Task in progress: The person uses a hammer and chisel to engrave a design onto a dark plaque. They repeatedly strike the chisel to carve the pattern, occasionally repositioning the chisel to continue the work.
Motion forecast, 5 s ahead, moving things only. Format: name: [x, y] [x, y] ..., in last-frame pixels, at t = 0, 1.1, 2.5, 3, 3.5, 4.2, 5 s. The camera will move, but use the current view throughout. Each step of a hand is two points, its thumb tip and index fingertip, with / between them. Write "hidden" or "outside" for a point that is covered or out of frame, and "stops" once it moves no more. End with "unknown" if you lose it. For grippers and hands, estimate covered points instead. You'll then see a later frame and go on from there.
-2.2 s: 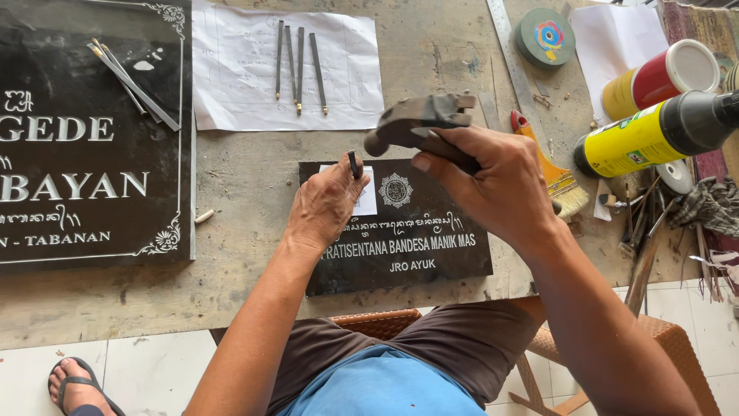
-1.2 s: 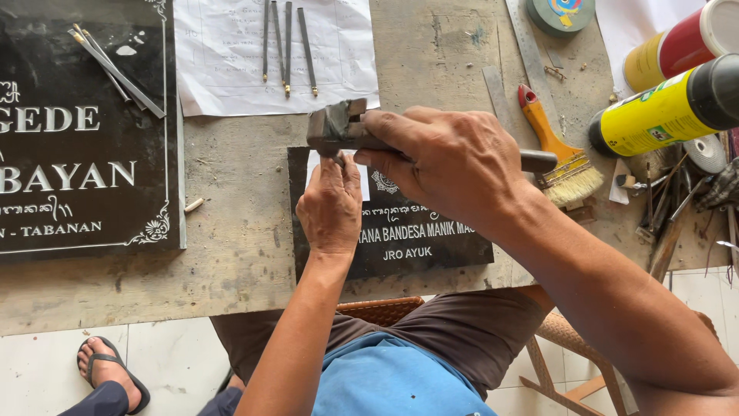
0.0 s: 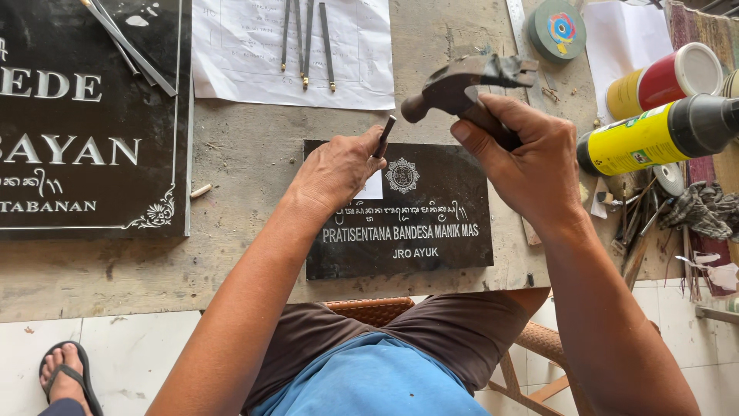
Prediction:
claw hammer: [476, 109] [481, 131] [426, 97] [458, 101] [446, 121] [427, 117] [461, 174]
thin metal chisel: [382, 141] [396, 158] [367, 145] [385, 141] [368, 149] [367, 152] [310, 141]
left hand: [381, 167]/[379, 146] [387, 177]/[387, 156] [376, 162]/[368, 139] [383, 166]/[379, 146] [378, 165]/[368, 148] [377, 161]/[367, 134] [336, 147]/[320, 148]
right hand: [458, 128]/[467, 108] [467, 146]/[477, 125] [407, 119]/[417, 90] [437, 123]/[450, 95] [429, 140]/[437, 122] [407, 141]/[429, 132] [448, 170]/[446, 179]

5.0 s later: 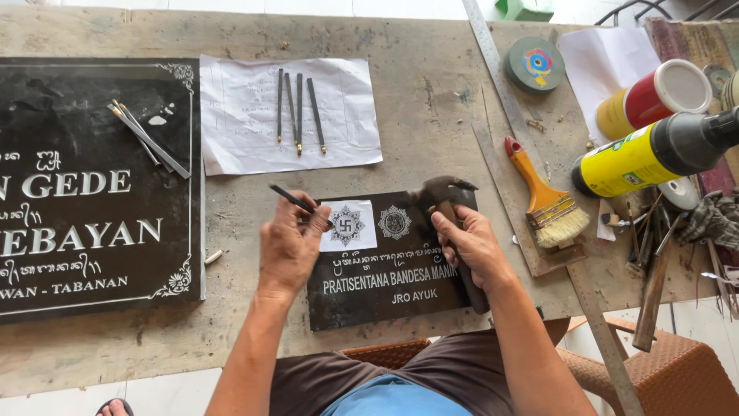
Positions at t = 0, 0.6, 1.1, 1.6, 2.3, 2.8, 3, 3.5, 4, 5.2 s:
claw hammer: [448, 214] [452, 204] [474, 175] [425, 173] [396, 175] [384, 185] [391, 188] [418, 189] [423, 171] [376, 199]
thin metal chisel: [300, 203] [373, 198] [376, 200] [370, 203] [358, 208] [353, 211] [344, 207] [352, 205] [357, 207] [348, 218]
left hand: [323, 206]/[310, 207] [374, 217]/[365, 212] [374, 219]/[367, 214] [372, 220]/[364, 216] [366, 219]/[357, 217] [362, 217]/[354, 212] [358, 212]/[351, 212] [363, 219]/[353, 216] [365, 219]/[353, 220] [359, 223]/[345, 203]
right hand: [434, 212]/[435, 220] [445, 214]/[446, 210] [461, 186]/[470, 170] [415, 187]/[420, 161] [391, 194]/[391, 176] [380, 203]/[386, 189] [388, 206]/[391, 190] [406, 206]/[414, 184] [406, 191]/[412, 170] [370, 221]/[372, 186]

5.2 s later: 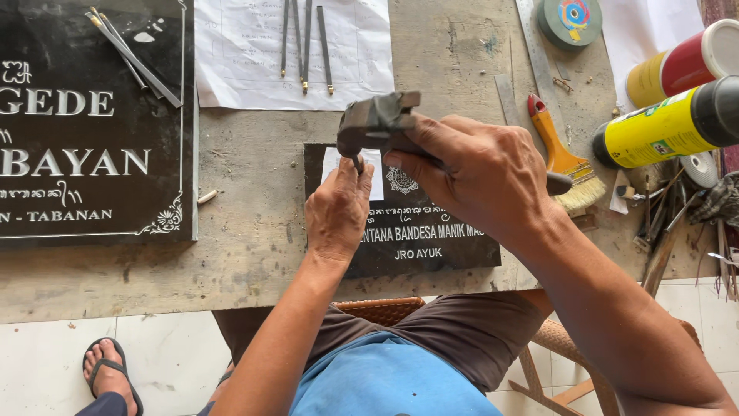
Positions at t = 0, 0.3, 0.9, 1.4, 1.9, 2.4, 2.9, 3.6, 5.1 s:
claw hammer: [398, 136] [396, 150] [457, 138] [450, 118] [439, 111] [475, 132] [492, 157] [472, 134] [464, 136]
thin metal chisel: [358, 165] [355, 169] [368, 151] [366, 156] [372, 154] [389, 156] [399, 158] [390, 156] [367, 151]
left hand: [369, 172]/[355, 149] [361, 166]/[350, 153] [375, 172]/[364, 155] [371, 173]/[362, 160] [373, 175]/[370, 150] [380, 181]/[376, 163] [380, 181]/[384, 169] [378, 180]/[376, 171] [372, 181]/[368, 160]
right hand: [390, 161]/[395, 121] [399, 169]/[406, 138] [438, 158]/[448, 122] [432, 139]/[441, 103] [423, 134]/[434, 93] [453, 150]/[468, 114] [475, 166]/[486, 152] [450, 149]/[466, 123] [444, 151]/[460, 117]

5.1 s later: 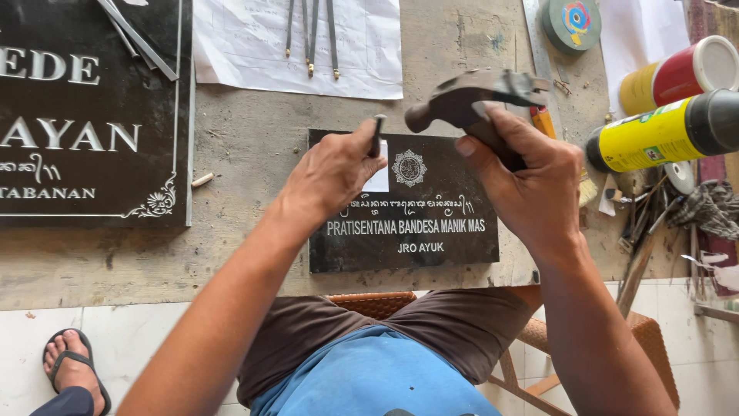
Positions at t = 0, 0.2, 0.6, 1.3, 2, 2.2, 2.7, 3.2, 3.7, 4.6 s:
claw hammer: [485, 128] [468, 135] [452, 129] [408, 148] [502, 125] [497, 110] [460, 112] [457, 117] [489, 124] [522, 149]
thin metal chisel: [375, 140] [361, 152] [357, 157] [359, 167] [394, 141] [393, 143] [380, 150] [381, 148] [376, 137] [414, 149]
left hand: [379, 170]/[376, 149] [373, 166]/[366, 146] [373, 167]/[363, 153] [366, 167]/[357, 150] [388, 171]/[386, 145] [385, 172]/[384, 146] [381, 173]/[376, 145] [382, 172]/[376, 146] [384, 163]/[373, 143] [392, 171]/[394, 159]
right hand: [464, 143]/[482, 109] [452, 151]/[467, 116] [436, 152]/[444, 127] [407, 169]/[414, 133] [482, 142]/[501, 105] [476, 129]/[498, 88] [438, 136]/[451, 96] [440, 137]/[453, 101] [469, 142]/[487, 105] [505, 160]/[524, 130]

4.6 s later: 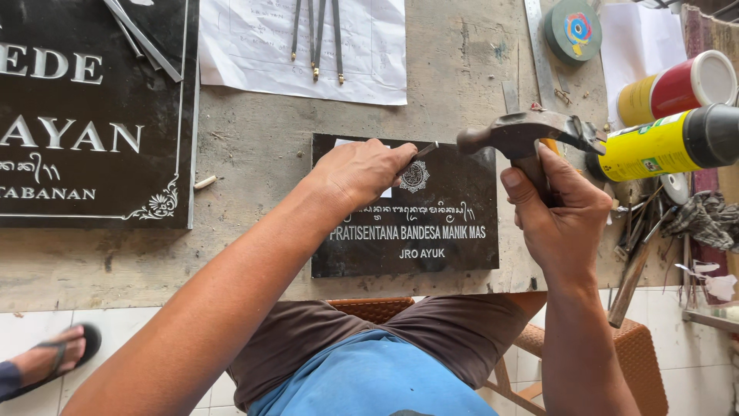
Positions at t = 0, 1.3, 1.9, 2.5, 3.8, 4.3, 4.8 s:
claw hammer: [525, 159] [504, 150] [498, 137] [464, 135] [492, 135] [484, 120] [505, 144]
thin metal chisel: [417, 156] [404, 153] [403, 157] [387, 161] [393, 152] [397, 151] [409, 156]
left hand: [395, 178]/[397, 165] [394, 181]/[394, 155] [394, 183]/[391, 160] [390, 181]/[388, 148] [392, 176]/[386, 153] [393, 177]/[384, 158] [397, 181]/[394, 164]
right hand: [508, 171]/[528, 142] [489, 166]/[514, 136] [478, 154]/[499, 117] [451, 154]/[466, 120] [473, 151]/[490, 117] [462, 142]/[482, 104] [486, 159]/[509, 125]

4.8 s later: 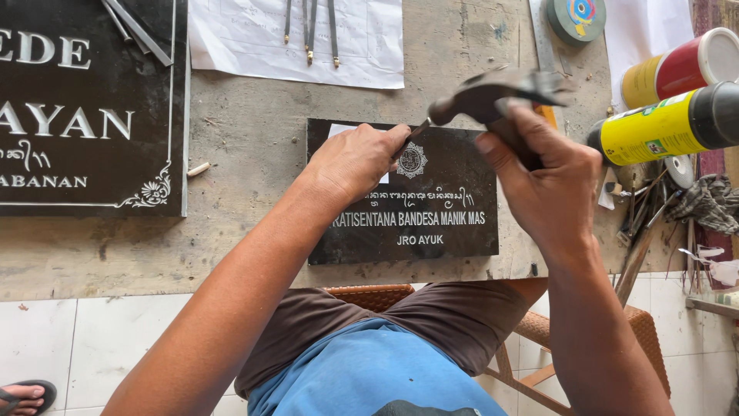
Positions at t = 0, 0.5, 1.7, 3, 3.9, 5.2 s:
claw hammer: [503, 125] [497, 135] [468, 103] [485, 114] [472, 102] [489, 117]
thin metal chisel: [406, 141] [405, 147] [377, 136] [369, 117] [390, 133] [389, 127]
left hand: [395, 167]/[391, 150] [392, 170]/[390, 152] [385, 156]/[375, 138] [380, 142]/[371, 122] [390, 157]/[386, 126] [389, 153]/[383, 130]
right hand: [484, 141]/[507, 105] [484, 144]/[507, 111] [448, 120]/[464, 86] [464, 133]/[479, 100] [458, 120]/[476, 76] [468, 131]/[489, 96]

